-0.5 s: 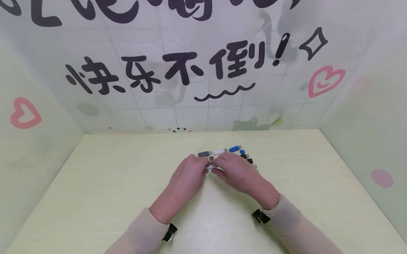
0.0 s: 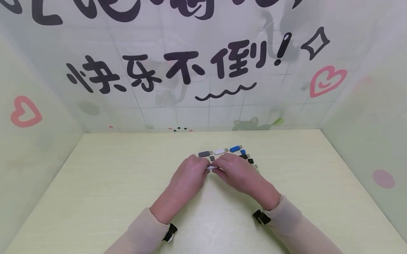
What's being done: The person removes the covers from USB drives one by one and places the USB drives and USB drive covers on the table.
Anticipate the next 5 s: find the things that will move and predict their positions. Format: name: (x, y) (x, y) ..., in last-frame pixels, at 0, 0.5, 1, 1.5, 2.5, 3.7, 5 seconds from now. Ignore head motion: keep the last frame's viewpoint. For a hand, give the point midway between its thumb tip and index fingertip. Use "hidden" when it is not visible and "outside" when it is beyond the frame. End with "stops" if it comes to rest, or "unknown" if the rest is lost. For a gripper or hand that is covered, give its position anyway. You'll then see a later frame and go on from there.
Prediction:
white USB drive cover: (214, 167) (214, 168) (214, 169) (213, 169) (214, 168) (225, 164) hidden
right hand: (207, 170) (207, 171) (207, 172) (207, 171) (209, 170) (219, 168) (230, 172)

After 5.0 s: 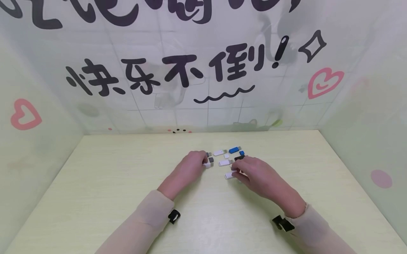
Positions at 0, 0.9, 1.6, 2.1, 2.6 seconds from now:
left hand: (201, 164) (202, 165) (199, 160) (192, 162) unknown
right hand: (228, 174) (226, 176) (220, 172) (213, 171) unknown

